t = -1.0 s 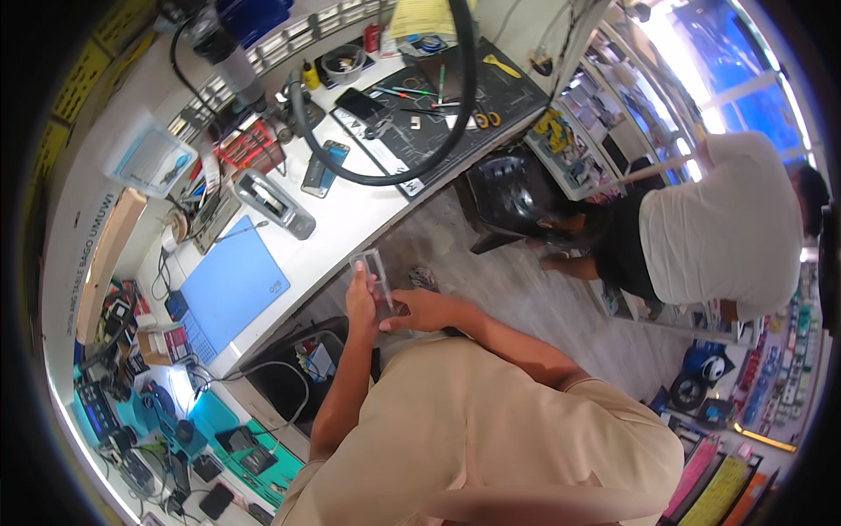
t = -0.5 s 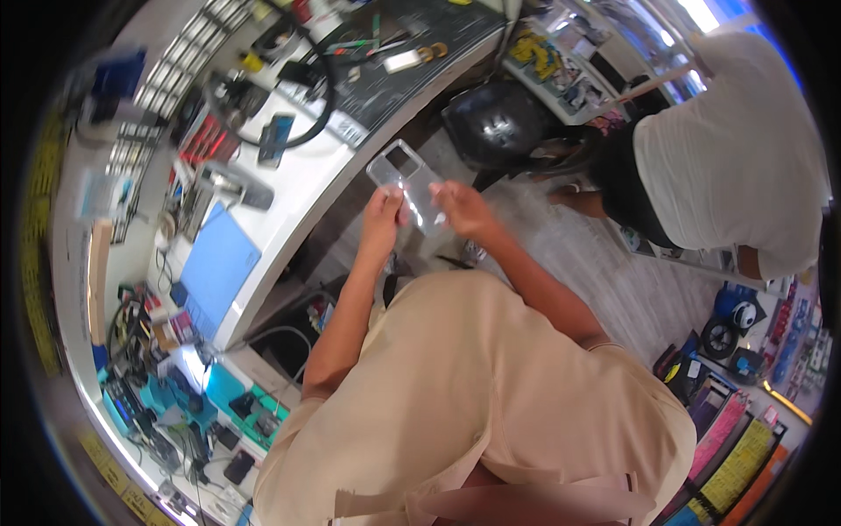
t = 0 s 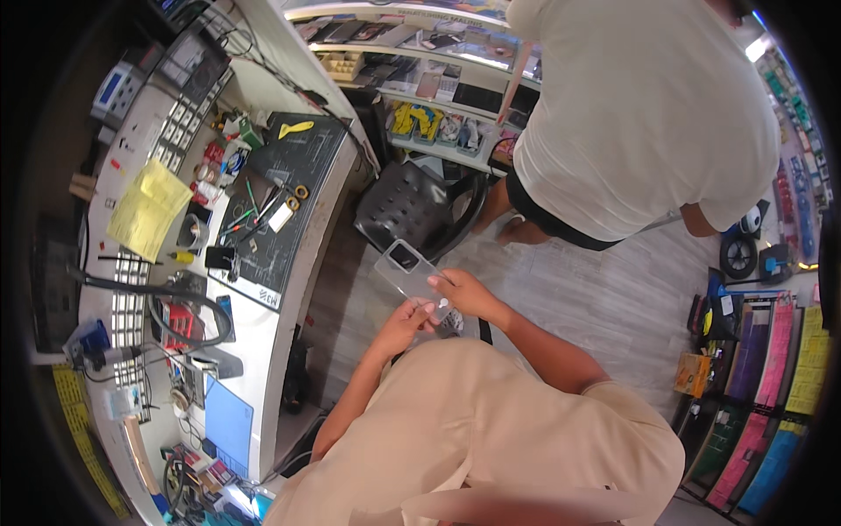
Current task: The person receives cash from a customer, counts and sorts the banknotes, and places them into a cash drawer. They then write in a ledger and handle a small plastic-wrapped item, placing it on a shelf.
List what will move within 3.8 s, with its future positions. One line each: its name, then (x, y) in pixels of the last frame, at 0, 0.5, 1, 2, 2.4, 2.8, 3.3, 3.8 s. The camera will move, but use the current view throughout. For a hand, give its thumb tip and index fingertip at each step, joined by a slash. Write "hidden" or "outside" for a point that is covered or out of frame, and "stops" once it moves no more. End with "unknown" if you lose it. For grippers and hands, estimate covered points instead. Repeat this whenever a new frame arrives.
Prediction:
clear plastic phone case: (414, 279) (415, 168) (426, 100) hidden hidden hidden hidden hidden
left hand: (425, 301)/(430, 304) (412, 178)/(416, 177) (419, 108)/(419, 108) (614, 328)/(626, 329) (658, 279)/(654, 288) (719, 266)/(714, 284) (754, 239)/(749, 248) (736, 229)/(730, 230)
right hand: (430, 278)/(436, 289) (522, 283)/(516, 289) (533, 333)/(527, 342) (572, 284)/(567, 267) (713, 309)/(703, 283) (681, 303)/(675, 303) (648, 357)/(640, 360) (728, 297)/(722, 301)

